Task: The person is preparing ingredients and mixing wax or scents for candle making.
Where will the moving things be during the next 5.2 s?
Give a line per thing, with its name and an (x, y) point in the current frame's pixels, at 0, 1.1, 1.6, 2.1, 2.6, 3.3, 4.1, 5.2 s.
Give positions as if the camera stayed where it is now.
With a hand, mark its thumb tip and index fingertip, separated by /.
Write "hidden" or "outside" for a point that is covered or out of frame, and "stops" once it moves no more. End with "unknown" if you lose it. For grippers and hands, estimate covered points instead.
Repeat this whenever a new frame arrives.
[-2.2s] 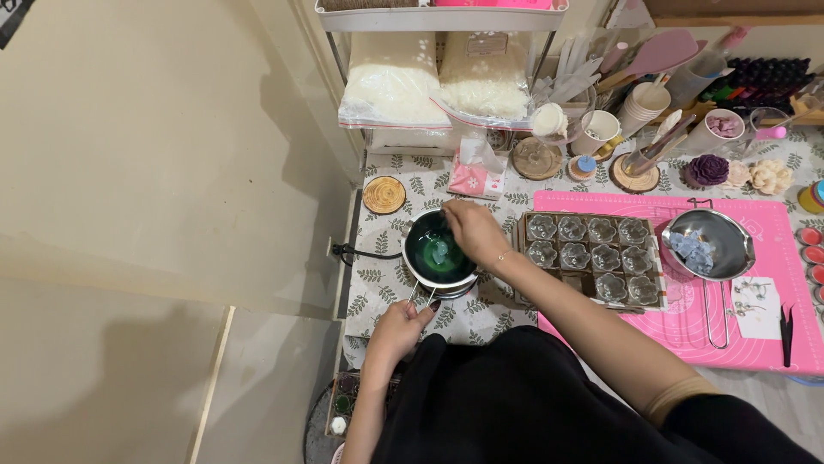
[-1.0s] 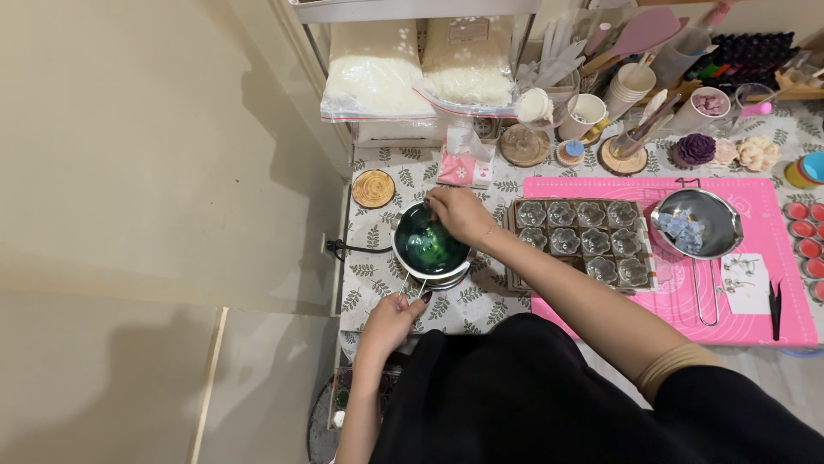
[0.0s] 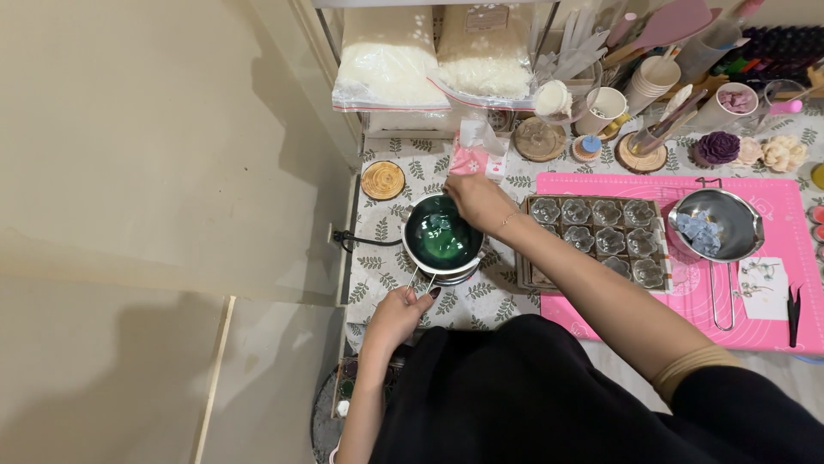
small metal stirring spoon: (449, 213) (437, 222) (434, 215) (459, 210) (452, 210) (449, 218) (461, 213) (451, 229)
right hand: (449, 190)/(451, 191) (442, 212)/(441, 214) (432, 197)/(430, 197) (461, 193)/(459, 189) (464, 192)/(461, 189) (453, 198)/(452, 205) (469, 193)/(468, 195) (454, 213)/(451, 214)

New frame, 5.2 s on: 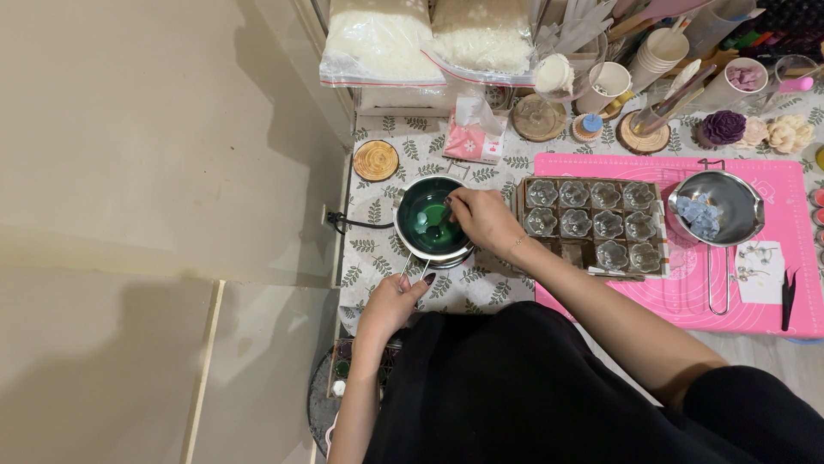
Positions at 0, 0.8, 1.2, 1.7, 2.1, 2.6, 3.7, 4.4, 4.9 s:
small metal stirring spoon: (448, 217) (452, 242) (451, 248) (453, 249) (456, 246) stops
left hand: (426, 282)/(406, 302) (426, 282)/(405, 303) (425, 282)/(404, 302) (428, 287)/(423, 308) (427, 283)/(428, 293) stops
right hand: (452, 200)/(449, 201) (465, 238)/(459, 232) (472, 242)/(466, 237) (477, 240)/(472, 237) (483, 239)/(475, 233) (484, 233)/(475, 234) (499, 229)/(484, 233) (500, 233)/(485, 238) (502, 235)/(487, 240)

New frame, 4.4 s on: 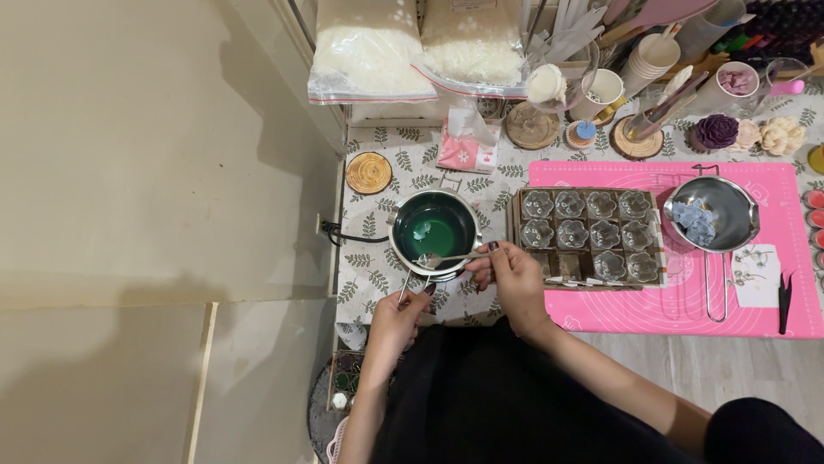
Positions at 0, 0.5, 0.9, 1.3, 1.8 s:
right hand: (495, 248)/(480, 253) (497, 249)/(482, 254) (497, 249)/(482, 254) (499, 249)/(485, 253) (514, 240)/(497, 243)

